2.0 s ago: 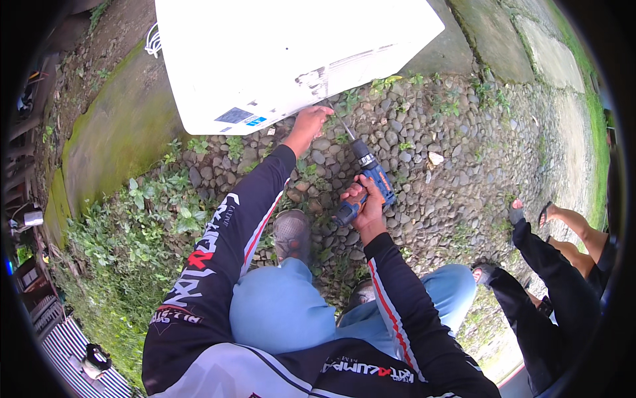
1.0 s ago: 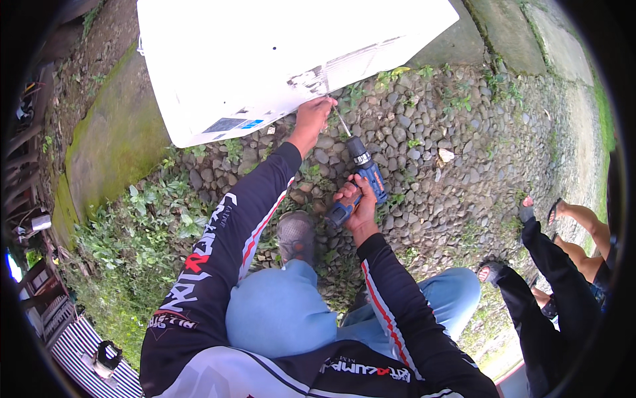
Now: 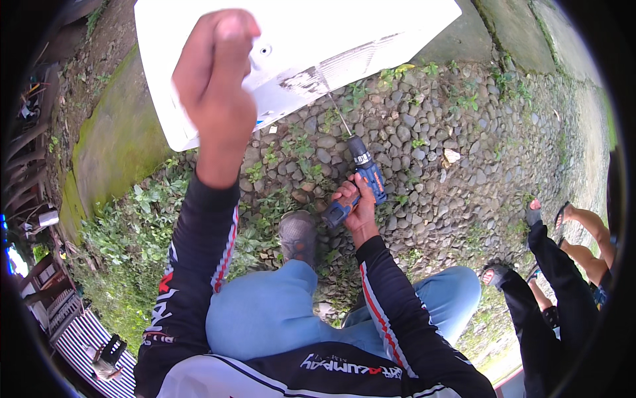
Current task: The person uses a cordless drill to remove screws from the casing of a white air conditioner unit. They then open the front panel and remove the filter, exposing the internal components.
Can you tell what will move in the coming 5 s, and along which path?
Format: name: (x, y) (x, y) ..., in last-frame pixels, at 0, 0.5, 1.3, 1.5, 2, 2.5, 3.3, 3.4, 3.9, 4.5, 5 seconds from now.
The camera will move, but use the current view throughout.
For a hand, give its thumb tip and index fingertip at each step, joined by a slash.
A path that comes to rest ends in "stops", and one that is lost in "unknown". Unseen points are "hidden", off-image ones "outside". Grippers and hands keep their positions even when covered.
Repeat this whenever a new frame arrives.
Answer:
blue and orange cordless drill: (367, 176) (368, 175) (363, 179) (359, 180) (362, 181) (362, 180) (433, 178) (445, 173) (434, 159) (432, 156) (424, 154)
bunch of small screws: hidden hidden hidden hidden hidden hidden (337, 114) (356, 116) hidden hidden hidden
left hand: (228, 23)/(257, 30) (259, 8)/(277, 21) (349, 3)/(333, 12) (330, 17)/(336, 9) (327, 14)/(332, 8) (317, 111)/(314, 140) (338, 102)/(345, 109) (357, 104)/(365, 114) (398, 77)/(403, 83) (397, 77)/(403, 82) (395, 83)/(392, 104)
right hand: (360, 175)/(354, 179) (363, 173)/(356, 176) (349, 177)/(345, 182) (348, 179)/(344, 187) (351, 177)/(348, 185) (349, 175)/(347, 182) (417, 178)/(411, 177) (430, 172)/(424, 172) (419, 155)/(412, 154) stops

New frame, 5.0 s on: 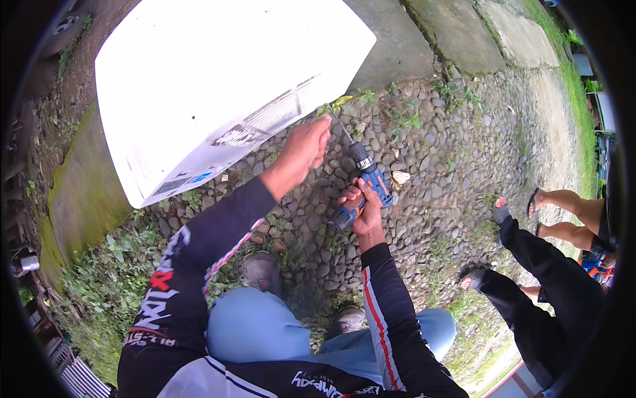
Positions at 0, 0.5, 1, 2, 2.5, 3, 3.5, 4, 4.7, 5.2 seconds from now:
blue and orange cordless drill: (371, 181) (370, 181) (369, 182) (373, 182) (379, 179) (398, 197) (375, 189) (338, 280) (113, 283) (84, 177)
bunch of small screws: hidden hidden hidden hidden hidden hidden (221, 249) (131, 328) hidden hidden
left hand: (328, 119)/(326, 141) (392, 5)/(369, 14) (391, 5)/(368, 16) (325, 110)/(327, 114) (331, 99)/(332, 105) (321, 124)/(327, 128) (222, 226)/(232, 232) (143, 315)/(141, 305) (79, 251)/(81, 250) (85, 176)/(86, 175)
right hand: (364, 179)/(358, 180) (360, 179)/(355, 181) (359, 179)/(357, 188) (369, 177)/(365, 184) (376, 178)/(367, 179) (394, 203)/(388, 205) (377, 207)/(375, 199) (346, 296)/(352, 287) (143, 312)/(158, 295) (101, 179)/(95, 164)

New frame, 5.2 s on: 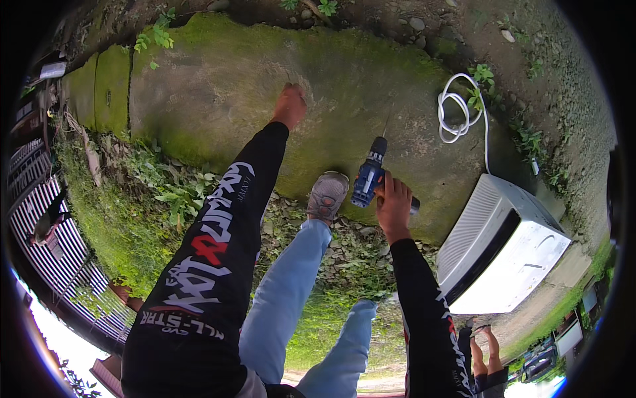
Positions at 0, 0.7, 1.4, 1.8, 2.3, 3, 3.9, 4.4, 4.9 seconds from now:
blue and orange cordless drill: (370, 179) (383, 158) (383, 158) hidden hidden hidden hidden hidden hidden
white perforated front panel: (467, 234) (467, 234) hidden hidden hidden (500, 273) (498, 281) (497, 293) (496, 295)
left hand: (299, 96)/(301, 94) (324, 154)/(328, 143) (485, 201)/(478, 193) (486, 154)/(481, 155) (502, 154)/(496, 154) (541, 224)/(527, 223) (544, 226)/(530, 225) (538, 235)/(526, 227) (538, 241)/(526, 231)
right hand: (382, 194)/(388, 172) (386, 205)/(395, 191) (439, 289)/(436, 282) (441, 278)/(438, 268) (426, 285)/(424, 272) (482, 308)/(481, 294) (478, 312)/(479, 298) (472, 322)/(468, 314) (471, 319)/(473, 315)

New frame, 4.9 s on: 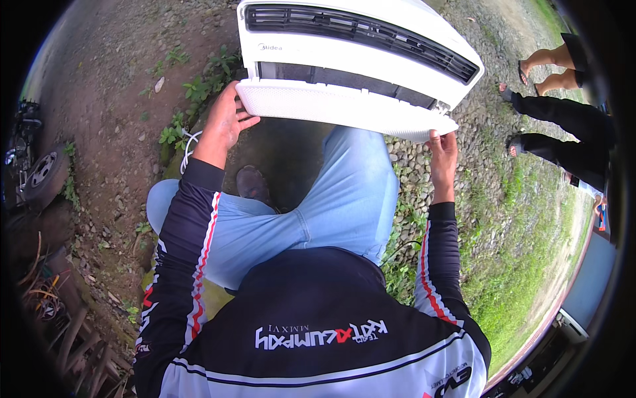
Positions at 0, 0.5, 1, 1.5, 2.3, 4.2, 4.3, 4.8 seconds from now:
white perforated front panel: (346, 109) (351, 99) (350, 101) (342, 119) (354, 114) (419, 240) stops
dark mesh air filter: (343, 80) (343, 80) (343, 80) (343, 80) (343, 80) (353, 95) stops
left hand: (235, 79)/(250, 87) (243, 73)/(253, 83) (239, 83)/(253, 90) (245, 109)/(249, 97) (257, 101)/(263, 93) (318, 98)/(307, 106) (319, 99)/(309, 106) (312, 95)/(301, 103)
right hand: (434, 129)/(436, 122) (437, 120)/(438, 117) (438, 126)/(440, 119) (455, 159)/(445, 146) (492, 147)/(479, 145) (401, 102)/(408, 108) (395, 91)/(402, 97) (393, 104)/(401, 111)

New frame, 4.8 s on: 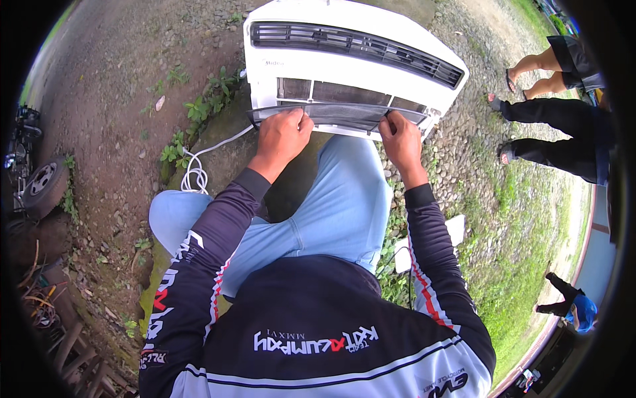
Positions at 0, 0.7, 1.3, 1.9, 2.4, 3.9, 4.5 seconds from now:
blue and orange cordless drill: hidden hidden (215, 248) (172, 227) (98, 180) (453, 212) (469, 184)
dark mesh air filter: (341, 115) (495, 162) (461, 200) (423, 234) hidden hidden hidden
left hand: (307, 116)/(297, 123) (145, 110)/(153, 102) (226, 235)/(222, 236) (201, 243)/(202, 244) (83, 181)/(84, 169) (317, 18)/(300, 4) (318, 6)/outside
right hand: (384, 121)/(390, 128) (495, 193)/(489, 200) (437, 241)/(436, 246) (451, 200)/(449, 205) (321, 169)/(309, 138) (438, 216)/(443, 211) (453, 185)/(459, 176)

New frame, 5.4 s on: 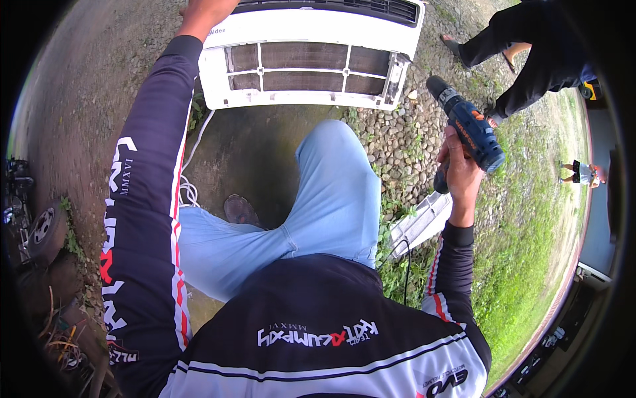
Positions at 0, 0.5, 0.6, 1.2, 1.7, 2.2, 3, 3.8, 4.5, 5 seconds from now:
blue and orange cordless drill: (469, 126) (469, 127) (469, 128) (468, 133) (470, 132) (468, 117) (475, 111) (467, 113) (473, 109) (462, 129)
right hand: (449, 130)/(450, 124) (450, 130)/(450, 126) (449, 132)/(449, 126) (449, 135)/(448, 131) (451, 133)/(446, 134) (444, 126)/(450, 112) (449, 123)/(455, 109) (442, 119)/(456, 95) (452, 114)/(466, 91) (439, 136)/(444, 130)

